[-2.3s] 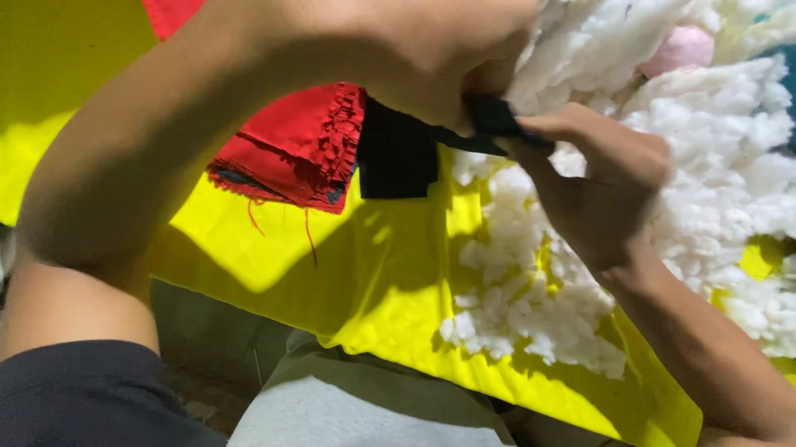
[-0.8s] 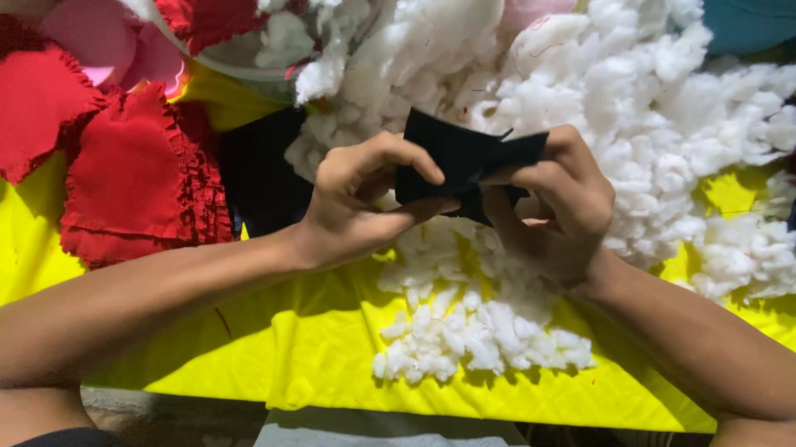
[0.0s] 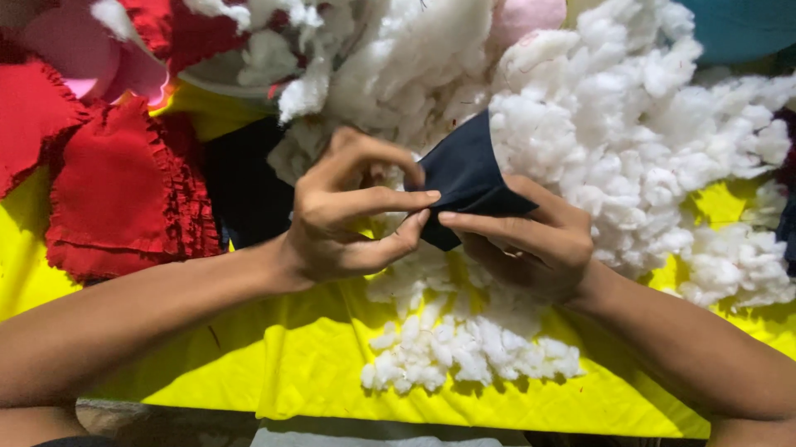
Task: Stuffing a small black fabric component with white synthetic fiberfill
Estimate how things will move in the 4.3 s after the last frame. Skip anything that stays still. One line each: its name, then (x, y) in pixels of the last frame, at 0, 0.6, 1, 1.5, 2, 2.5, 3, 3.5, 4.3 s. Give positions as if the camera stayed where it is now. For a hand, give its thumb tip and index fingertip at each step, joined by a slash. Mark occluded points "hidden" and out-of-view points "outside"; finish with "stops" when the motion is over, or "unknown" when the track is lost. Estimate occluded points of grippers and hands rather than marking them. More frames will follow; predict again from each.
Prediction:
small black fabric pouch: (465, 180) (455, 184) (453, 191) (457, 199) (457, 199) (440, 221) (468, 204) (413, 122) (403, 131)
left hand: (425, 205)/(436, 196) (415, 202)/(412, 202) (423, 214)/(419, 212) (431, 223)/(432, 197) (433, 222)/(434, 212) (416, 267)/(435, 242) (421, 216)/(425, 205) (398, 183)/(359, 148) (394, 164)/(360, 154)
right hand: (464, 225)/(449, 214) (461, 226)/(455, 207) (458, 233)/(456, 217) (460, 233)/(454, 227) (476, 242)/(479, 226) (453, 244)/(436, 228) (521, 191)/(542, 194) (472, 178)/(476, 152) (491, 181)/(498, 185)

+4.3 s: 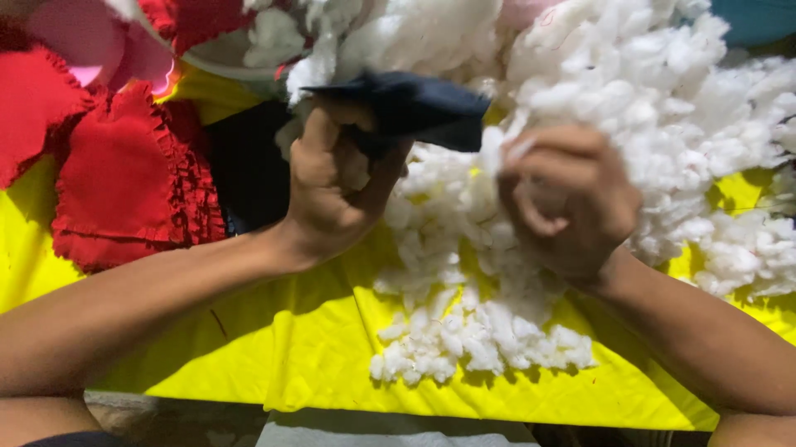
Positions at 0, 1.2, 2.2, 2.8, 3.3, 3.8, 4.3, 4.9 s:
small black fabric pouch: (410, 112) (410, 138) (446, 148) (476, 172) (475, 174) (477, 176) (474, 172) (486, 188)
white fiberfill tuft: (495, 149) hidden (470, 194) hidden hidden hidden hidden hidden
left hand: (401, 147)/(367, 136) (430, 207)/(377, 122) (425, 175)/(417, 131) (436, 208)/(441, 181) (431, 220)/(445, 209) (427, 221)/(439, 189) (429, 219)/(438, 170) (428, 229)/(443, 195)
right hand: (501, 162)/(509, 166) (458, 207)/(461, 177) (485, 214)/(493, 210) (484, 195)/(484, 187) (471, 232)/(471, 196) (457, 250)/(460, 196) (451, 250)/(462, 200) (452, 259)/(471, 199)

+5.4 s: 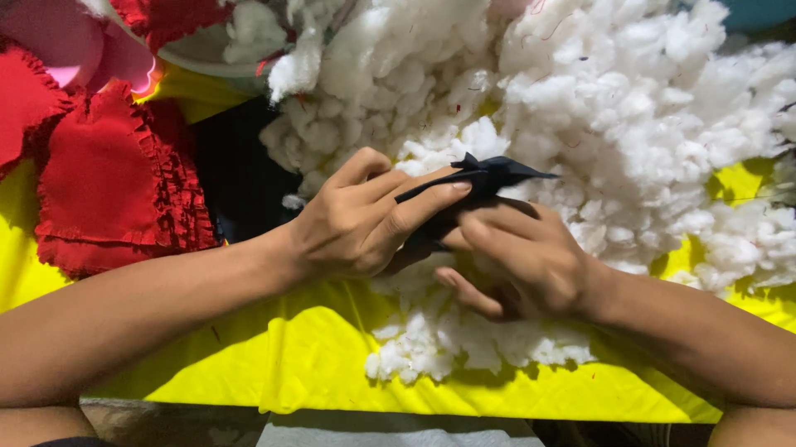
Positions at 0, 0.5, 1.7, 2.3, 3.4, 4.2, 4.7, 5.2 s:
small black fabric pouch: (485, 183) (494, 203) (402, 95) (419, 106) (506, 190) (513, 170) (510, 173) (499, 170)
white fiberfill tuft: hidden hidden (461, 169) (562, 215) (489, 218) hidden hidden hidden
left hand: (444, 247)/(455, 184) (428, 243)/(460, 206) (436, 196)/(341, 83) (433, 195)/(360, 90) (438, 228)/(460, 207) (422, 217)/(470, 196) (428, 220)/(469, 189) (424, 224)/(465, 181)
right hand: (449, 270)/(469, 206) (437, 269)/(454, 215) (478, 175)/(485, 162) (582, 220)/(587, 199) (505, 226)/(523, 229) (446, 240)/(489, 205) (454, 244)/(495, 211) (440, 238)/(478, 191)

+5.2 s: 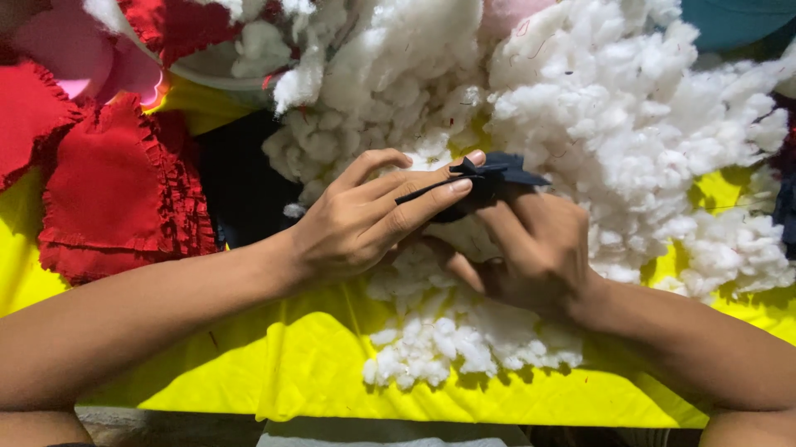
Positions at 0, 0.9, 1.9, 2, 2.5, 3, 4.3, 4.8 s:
small black fabric pouch: (491, 178) (493, 188) (423, 114) (434, 126) (451, 156) (482, 175) (471, 175) (463, 185)
left hand: (421, 228)/(460, 187) (432, 224)/(464, 186) (401, 169)/(362, 90) (407, 180)/(368, 97) (431, 191)/(413, 138) (413, 216)/(464, 190) (430, 195)/(441, 165) (430, 210)/(443, 163)
right hand: (436, 243)/(472, 198) (429, 252)/(475, 233) (454, 204)/(463, 198) (451, 219)/(465, 204) (501, 244)/(479, 191) (476, 233)/(484, 224) (475, 216)/(493, 223) (470, 214)/(477, 211)

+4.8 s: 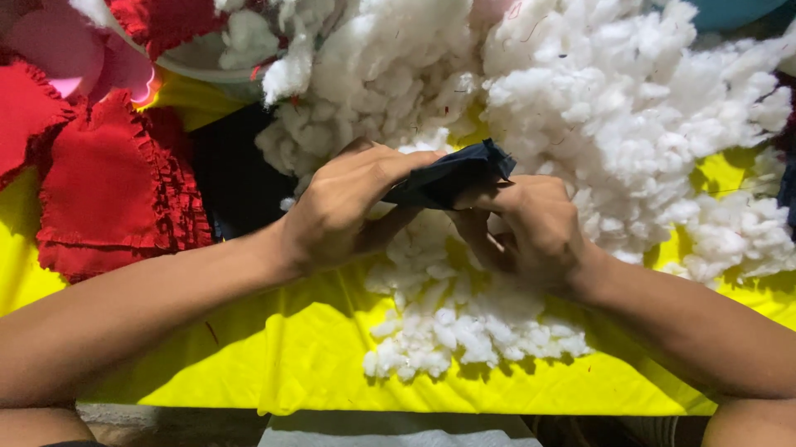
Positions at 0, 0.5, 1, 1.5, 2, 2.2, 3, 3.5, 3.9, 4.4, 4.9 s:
small black fabric pouch: (454, 176) (377, 94) (410, 126) (413, 135) (414, 138) (413, 137) (422, 145) (408, 131) (431, 151) (444, 155) (444, 167)
white fiberfill tuft: hidden (455, 205) (426, 174) (489, 180) (438, 178) (475, 164) (416, 182) (482, 174) (437, 185) (447, 173) hidden
left hand: (422, 202)/(432, 154) (378, 142)/(359, 115) (401, 173)/(384, 119) (418, 173)/(387, 101) (420, 181)/(388, 96) (419, 178)/(388, 97) (424, 194)/(395, 101) (419, 184)/(390, 93) (414, 193)/(415, 120) (412, 202)/(424, 141) (408, 213)/(409, 152)
right hand: (463, 205)/(469, 202) (422, 213)/(435, 185) (454, 175)/(458, 174) (505, 185)/(521, 183) (458, 179)/(467, 170) (509, 159)/(512, 157) (436, 208)/(444, 203) (503, 174)/(524, 182) (467, 234)/(458, 220) (459, 192)/(464, 180) (529, 201)/(537, 203)

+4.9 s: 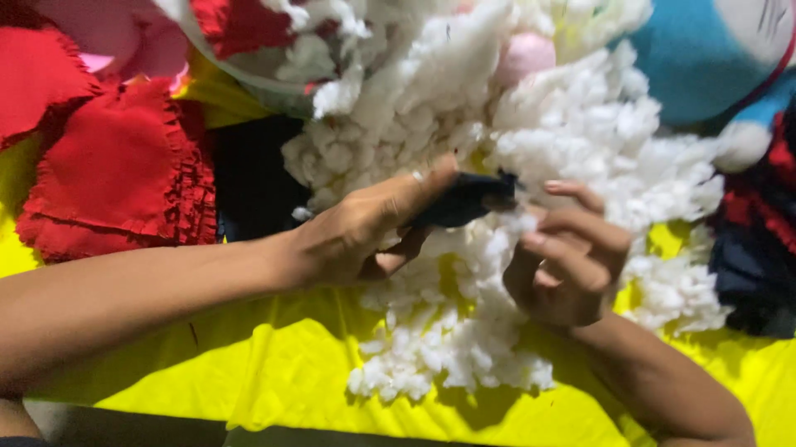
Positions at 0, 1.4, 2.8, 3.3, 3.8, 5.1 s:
small black fabric pouch: (463, 199) (474, 204) (477, 195) (481, 194) (438, 140) (450, 159)
left hand: (416, 236)/(443, 181) (431, 211)/(439, 214) (438, 228)/(471, 196) (434, 229)/(466, 196) (404, 180)/(415, 125) (440, 246)/(421, 145)
right hand: (536, 237)/(545, 240) (491, 234)/(488, 241) (452, 245)/(474, 178) (446, 243)/(461, 175) (433, 246)/(457, 206) (457, 241)/(460, 231)

